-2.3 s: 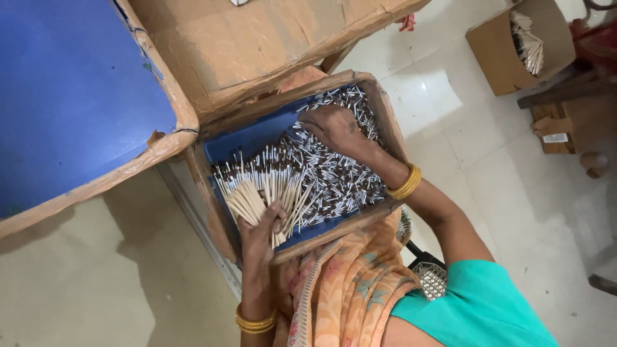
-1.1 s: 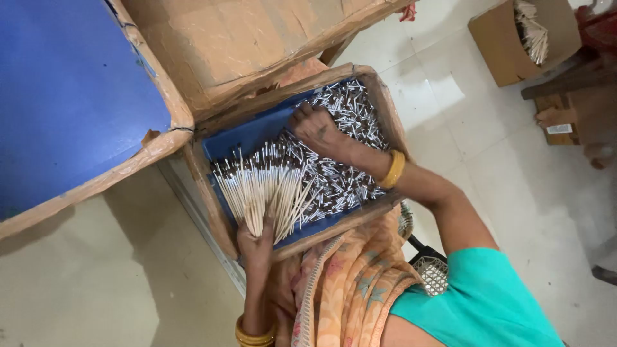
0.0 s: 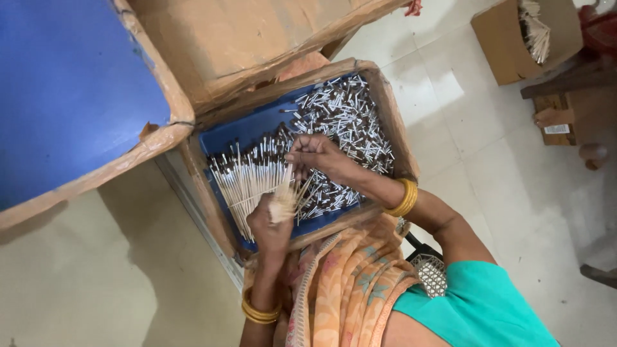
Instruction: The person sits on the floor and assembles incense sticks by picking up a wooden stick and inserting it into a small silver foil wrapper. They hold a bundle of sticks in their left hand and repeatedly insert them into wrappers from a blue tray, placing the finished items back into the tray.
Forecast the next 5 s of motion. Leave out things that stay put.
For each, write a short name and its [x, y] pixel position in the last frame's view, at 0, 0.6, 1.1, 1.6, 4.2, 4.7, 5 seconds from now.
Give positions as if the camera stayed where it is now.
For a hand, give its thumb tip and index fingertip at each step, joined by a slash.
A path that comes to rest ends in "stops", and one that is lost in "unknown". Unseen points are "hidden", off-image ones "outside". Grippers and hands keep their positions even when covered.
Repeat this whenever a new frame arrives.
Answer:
bundle of plain wooden sticks: [281, 205] [232, 219] [245, 207] [246, 207] [262, 218] [274, 204] [295, 213]
single wooden stick: hidden hidden hidden hidden [292, 196] [307, 186] [301, 185]
left hand: [288, 203]/[284, 200] [245, 210]/[240, 205] [256, 213]/[253, 205] [263, 204]/[266, 201] [273, 217]/[279, 235] [295, 203]/[299, 199] [295, 210]/[292, 201]
right hand: [291, 158]/[291, 162] [260, 198]/[243, 193] [289, 133]/[276, 124] [284, 141]/[286, 137] [309, 166]/[305, 169] [316, 157]/[318, 158] [306, 163]/[307, 165]

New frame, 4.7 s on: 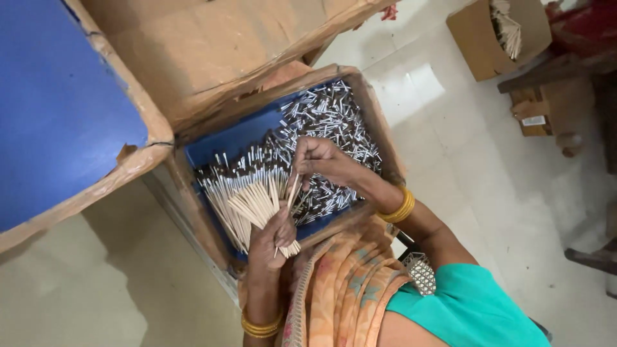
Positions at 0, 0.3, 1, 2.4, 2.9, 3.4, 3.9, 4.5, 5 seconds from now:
bundle of plain wooden sticks: [261, 212] [282, 220] [242, 211] [239, 209] [247, 206] [266, 218] [256, 210] [243, 204] [253, 202]
left hand: [282, 210]/[286, 206] [283, 217]/[279, 208] [261, 209]/[262, 208] [255, 207]/[247, 198] [269, 203]/[269, 193] [266, 219]/[263, 205] [267, 212]/[271, 205] [261, 204]/[262, 197] [277, 204]/[275, 195]
right hand: [299, 165]/[301, 166] [290, 170]/[292, 172] [285, 118]/[286, 113] [280, 122]/[277, 113] [282, 154]/[282, 157] [284, 144]/[279, 143] [290, 117]/[287, 113] [282, 127]/[284, 125] [289, 157]/[288, 161]

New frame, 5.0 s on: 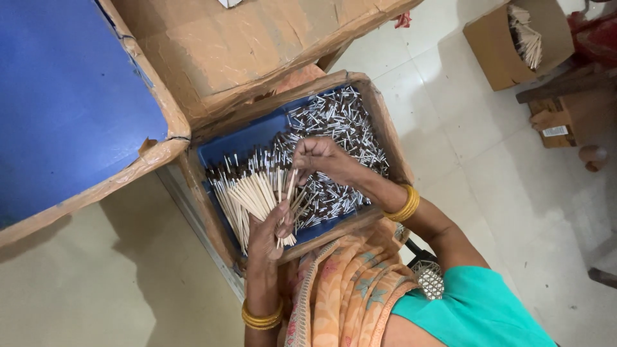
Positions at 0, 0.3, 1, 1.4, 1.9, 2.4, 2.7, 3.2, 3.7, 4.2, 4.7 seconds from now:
bundle of plain wooden sticks: [261, 201] [262, 203] [254, 211] [248, 203] [276, 205] [249, 213] [257, 204] [275, 214] [248, 214] [256, 206] [288, 217]
left hand: [285, 204]/[282, 196] [286, 206]/[286, 198] [264, 221]/[261, 209] [273, 202]/[272, 192] [281, 208]/[280, 195] [266, 213]/[267, 207] [277, 204]/[278, 196] [276, 216]/[274, 206] [266, 213]/[267, 209] [279, 207]/[283, 199] [286, 209]/[283, 200]
right hand: [298, 158]/[296, 162] [300, 158]/[299, 163] [285, 128]/[285, 117] [285, 146]/[285, 147] [285, 160]/[287, 164] [287, 136]/[280, 132] [287, 153]/[286, 157] [288, 165]/[289, 172] [292, 127]/[288, 120] [291, 157]/[291, 159] [287, 168]/[290, 172]

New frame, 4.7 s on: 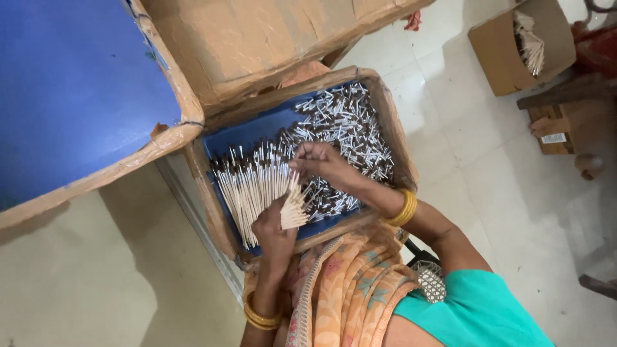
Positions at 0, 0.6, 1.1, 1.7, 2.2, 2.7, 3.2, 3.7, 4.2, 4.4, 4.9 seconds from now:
bundle of plain wooden sticks: [292, 212] [251, 209] [263, 198] [272, 210] [253, 204] [268, 194] [276, 200] [262, 202] [266, 209] [254, 206] [261, 200]
left hand: [290, 205]/[287, 195] [268, 206]/[260, 196] [285, 200]/[288, 190] [275, 212]/[273, 197] [269, 204]/[271, 197] [292, 194]/[294, 189] [293, 197]/[291, 186] [292, 197]/[291, 189] [274, 213]/[270, 201] [265, 206]/[256, 195] [282, 197]/[286, 187]
right hand: [293, 163]/[296, 167] [308, 126]/[301, 121] [302, 150]/[302, 153] [304, 132]/[305, 133] [306, 113]/[302, 105] [310, 143]/[307, 145] [306, 153]/[309, 156] [300, 159]/[304, 159] [295, 125]/[299, 119] [296, 115]/[292, 108] [299, 147]/[297, 150]

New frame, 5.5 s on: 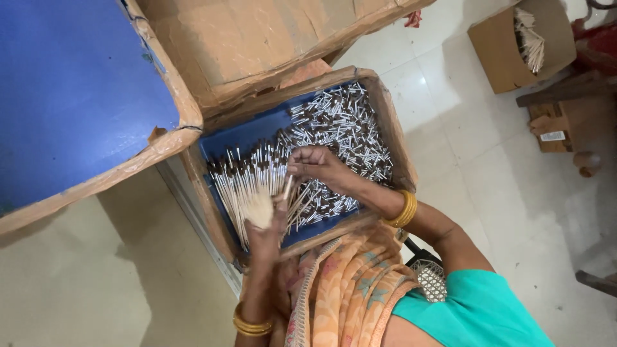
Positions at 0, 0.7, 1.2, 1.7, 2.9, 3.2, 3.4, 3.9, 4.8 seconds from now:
bundle of plain wooden sticks: [259, 209] [246, 210] [240, 211] [257, 201] [261, 202] [263, 201] [292, 209] [267, 209] [255, 201]
left hand: [282, 207]/[282, 200] [261, 214]/[260, 206] [265, 206]/[267, 203] [282, 201]/[284, 195] [281, 200]/[282, 190] [290, 202]/[289, 193] [288, 202]/[284, 195] [283, 207]/[279, 199] [276, 201]/[278, 193]
right hand: [293, 167]/[292, 170] [306, 122]/[300, 116] [295, 127]/[295, 127] [300, 154]/[300, 157] [296, 153]/[294, 155] [297, 161]/[297, 163] [293, 163]/[295, 166] [290, 166]/[290, 170] [291, 150]/[290, 154]

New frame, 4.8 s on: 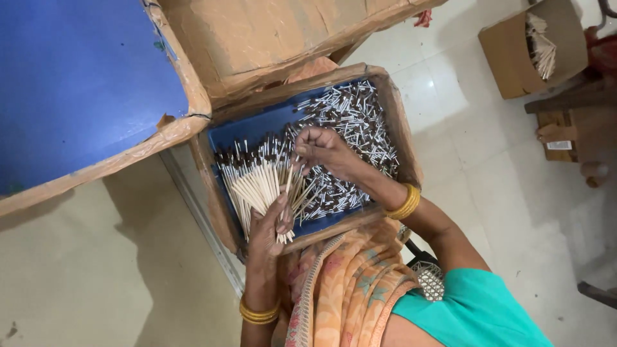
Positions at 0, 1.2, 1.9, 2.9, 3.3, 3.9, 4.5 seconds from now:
bundle of plain wooden sticks: [263, 196] [254, 205] [267, 199] [260, 202] [266, 202] [268, 203] [269, 208]
single wooden stick: hidden hidden hidden [287, 184] [296, 186] [297, 192] hidden
left hand: [283, 197]/[286, 188] [269, 206]/[272, 208] [293, 201]/[293, 196] [283, 202]/[286, 198] [292, 203]/[291, 196] [292, 206]/[296, 199] [267, 217]/[266, 203]
right hand: [301, 146]/[299, 150] [299, 115]/[302, 110] [299, 161]/[301, 163] [299, 152]/[296, 154] [302, 164]/[303, 166] [301, 170]/[301, 169] [306, 121]/[306, 112]

